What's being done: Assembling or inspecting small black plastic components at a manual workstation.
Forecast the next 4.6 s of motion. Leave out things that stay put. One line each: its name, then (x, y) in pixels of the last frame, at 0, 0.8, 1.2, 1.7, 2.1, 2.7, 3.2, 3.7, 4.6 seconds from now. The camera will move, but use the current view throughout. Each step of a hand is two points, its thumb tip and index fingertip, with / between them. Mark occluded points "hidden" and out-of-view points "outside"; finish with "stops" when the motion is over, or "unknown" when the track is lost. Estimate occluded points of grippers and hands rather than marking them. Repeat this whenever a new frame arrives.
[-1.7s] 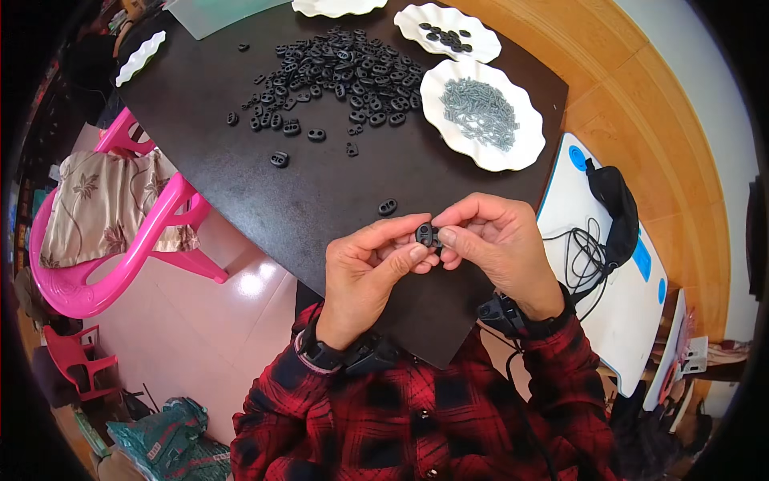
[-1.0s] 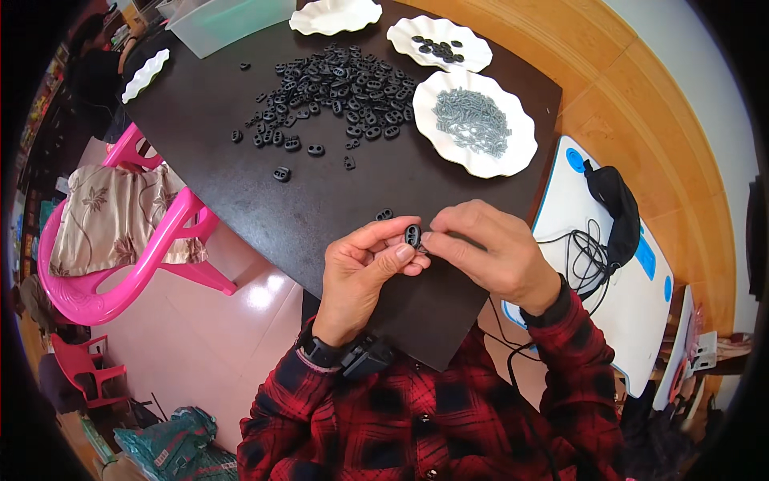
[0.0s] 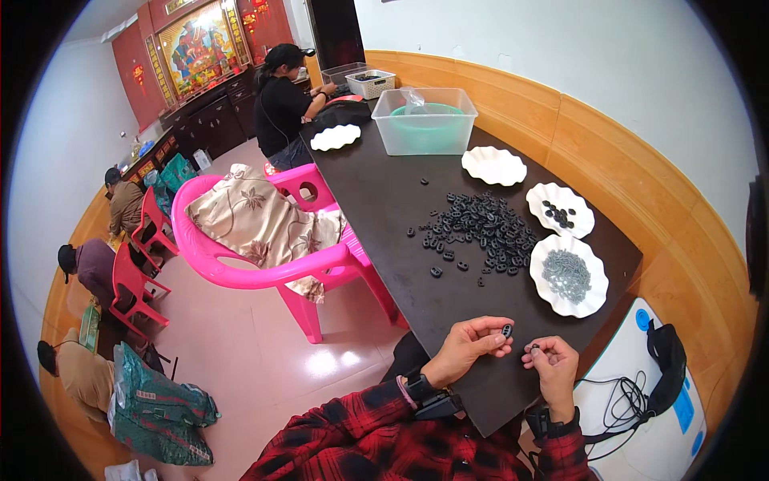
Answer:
black oval cord-lock housing: (507, 331) (501, 332) (502, 333) (505, 337) (504, 336) (507, 338) (509, 344) (515, 347) hidden
black cord-lock plunger with spring: (532, 348) (525, 335) (518, 336) (525, 338) (519, 338) (515, 339) (515, 346) hidden hidden
left hand: (501, 335)/(509, 321) (497, 337)/(505, 322) (498, 339)/(507, 323) (499, 343)/(509, 328) (500, 341)/(508, 324) (502, 344)/(510, 327) (503, 350)/(513, 334) (508, 352)/(517, 337) (496, 363)/(505, 343)
right hand: (534, 348)/(533, 347) (526, 338)/(526, 344) (519, 338)/(521, 343) (525, 340)/(528, 345) (522, 342)/(524, 346) (520, 337)/(518, 344) (521, 343)/(519, 351) (522, 346)/(519, 354) (503, 355)/(501, 363)

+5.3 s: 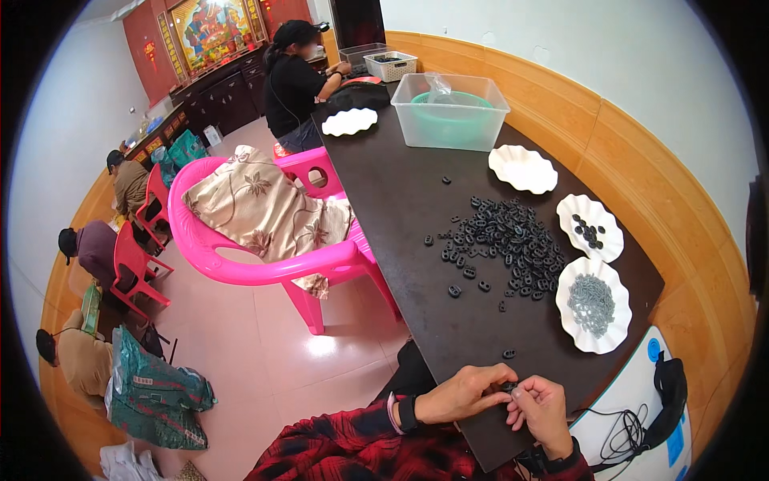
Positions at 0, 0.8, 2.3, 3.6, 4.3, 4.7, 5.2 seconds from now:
black oval cord-lock housing: (507, 387) (508, 388) (514, 388) (518, 380) (515, 381) (522, 405) (527, 415)
left hand: (507, 397)/(514, 377) (508, 396)/(518, 376) (508, 396)/(518, 379) (508, 389)/(519, 372) (505, 391)/(518, 372) (512, 413)/(527, 393) (515, 424)/(529, 405)
right hand: (517, 390)/(514, 396) (517, 391)/(513, 398) (517, 394)/(522, 374) (516, 390)/(524, 376) (519, 392)/(525, 374) (523, 416)/(533, 400) (533, 426)/(537, 409)

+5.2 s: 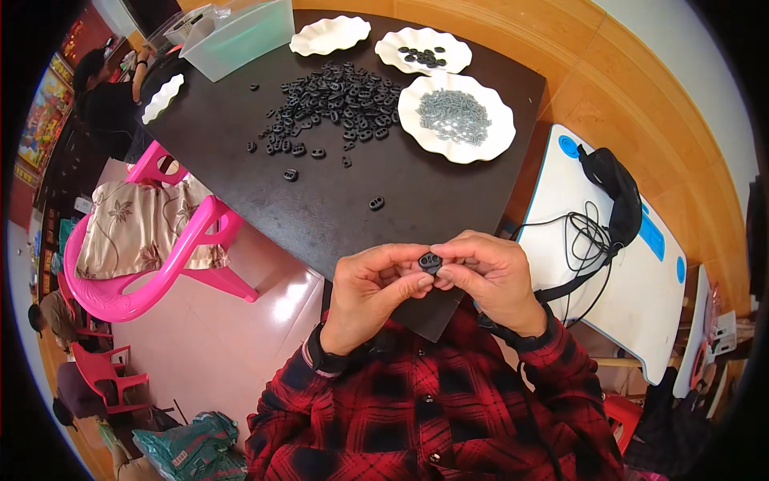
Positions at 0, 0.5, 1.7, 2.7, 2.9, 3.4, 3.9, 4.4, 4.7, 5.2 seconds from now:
right hand: (447, 271)/(437, 249) (447, 269)/(437, 247) (445, 251)/(441, 236) (450, 251)/(444, 243) (450, 251)/(444, 241) (463, 250)/(448, 233) (440, 269)/(430, 246) (444, 271)/(434, 248) (442, 273)/(433, 252) (439, 263)/(429, 243)

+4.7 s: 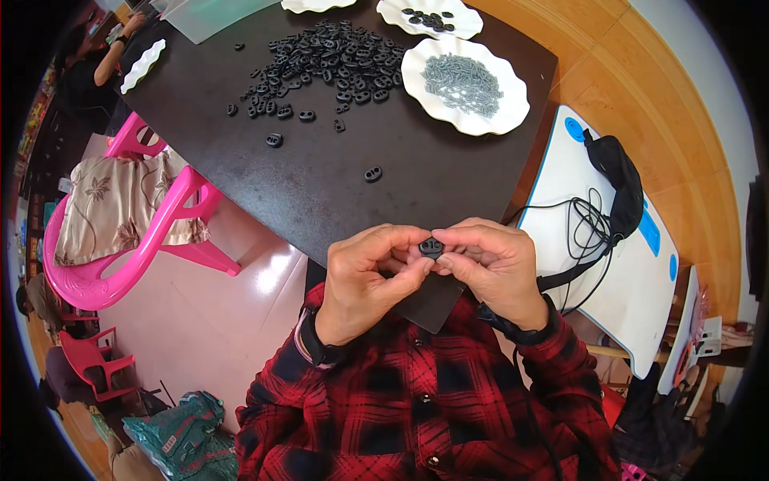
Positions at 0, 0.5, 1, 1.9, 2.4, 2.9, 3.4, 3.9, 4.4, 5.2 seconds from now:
black oval cord-lock housing: (430, 248) (428, 238) (424, 240) (420, 238) (421, 234) (422, 237) (421, 235) (381, 217) (411, 208) (414, 222)
left hand: (424, 260)/(426, 233) (419, 252)/(422, 227) (418, 252)/(420, 225) (422, 252)/(423, 230) (416, 248)/(417, 222) (415, 247)/(414, 225) (413, 248)/(413, 230) (386, 215)/(402, 185) (363, 199)/(408, 183) (397, 221)/(406, 217)
right hand: (447, 258)/(438, 234) (444, 247)/(435, 224) (441, 251)/(431, 222) (438, 244)/(434, 232) (439, 237)/(439, 229) (438, 241)/(437, 222) (438, 237)/(437, 226) (432, 237)/(427, 207) (427, 208)/(420, 196) (429, 211)/(415, 209)

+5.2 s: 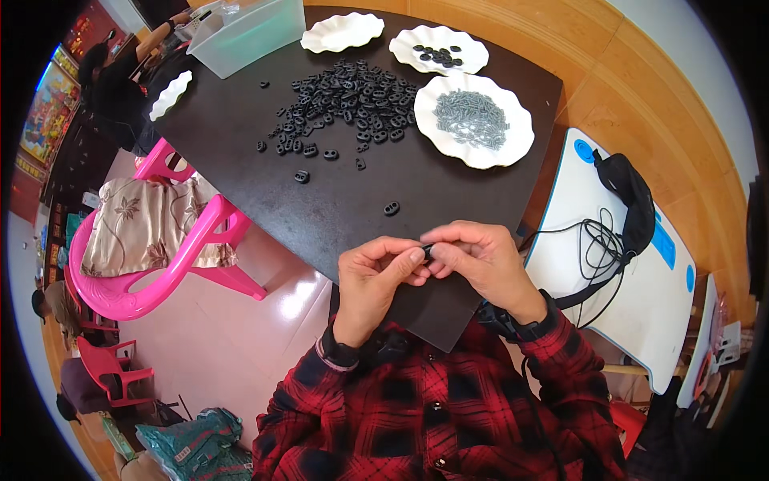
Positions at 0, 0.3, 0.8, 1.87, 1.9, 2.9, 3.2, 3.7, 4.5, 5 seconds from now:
black oval cord-lock housing: (428, 251) (433, 244) (426, 250) (426, 247) (425, 246) (341, 206) (342, 213) hidden hidden (348, 222)
small black cord-lock plunger: (361, 164) (361, 164) (361, 164) (361, 164) (361, 164) (361, 164) (361, 164) (361, 164) (384, 186) (413, 239)
left hand: (413, 250)/(421, 247) (413, 247)/(421, 240) (418, 258)/(419, 237) (421, 258)/(421, 237) (419, 258)/(420, 237) (336, 215)/(330, 199) (329, 225)/(323, 208) (351, 237)/(352, 220) (361, 220)/(363, 205) (403, 243)/(408, 236)
right hand: (441, 241)/(429, 240) (441, 248)/(435, 236) (441, 257)/(440, 239) (439, 256)/(429, 237) (438, 255)/(429, 237) (436, 215)/(416, 198) (464, 419)/(438, 393) (412, 169)/(394, 150) (388, 178)/(385, 185) (428, 233)/(422, 236)

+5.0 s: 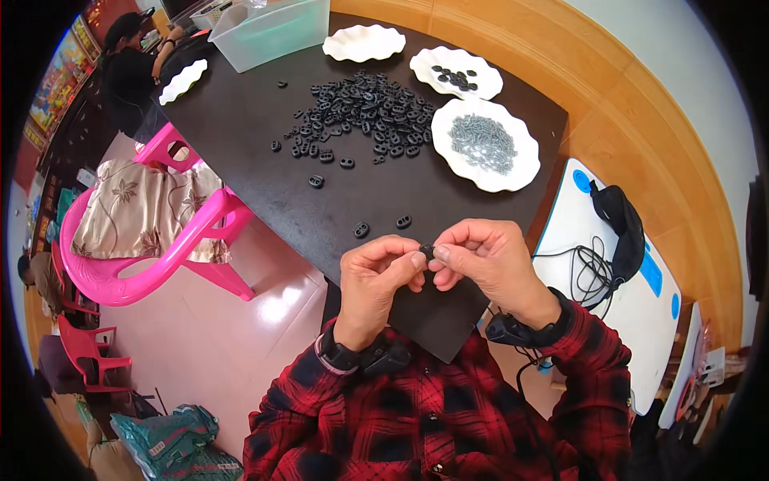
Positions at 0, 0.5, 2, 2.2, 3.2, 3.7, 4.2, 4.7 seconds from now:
small black cord-lock plunger: (427, 251) (429, 253) (445, 248) (442, 251) (441, 258) (444, 259) (428, 251) (410, 254)
left hand: (417, 255)/(422, 248) (414, 251)/(423, 249) (430, 252)/(438, 247) (432, 258)/(439, 250) (429, 256)/(437, 258) (433, 259)/(439, 259) (420, 249)/(427, 246) (409, 256)/(414, 253)
right hand: (442, 247)/(436, 249) (450, 242)/(441, 246) (454, 252)/(453, 252) (453, 254)/(452, 259) (461, 245)/(456, 246) (458, 258)/(453, 255) (491, 160)/(491, 156) (462, 153)/(468, 155)

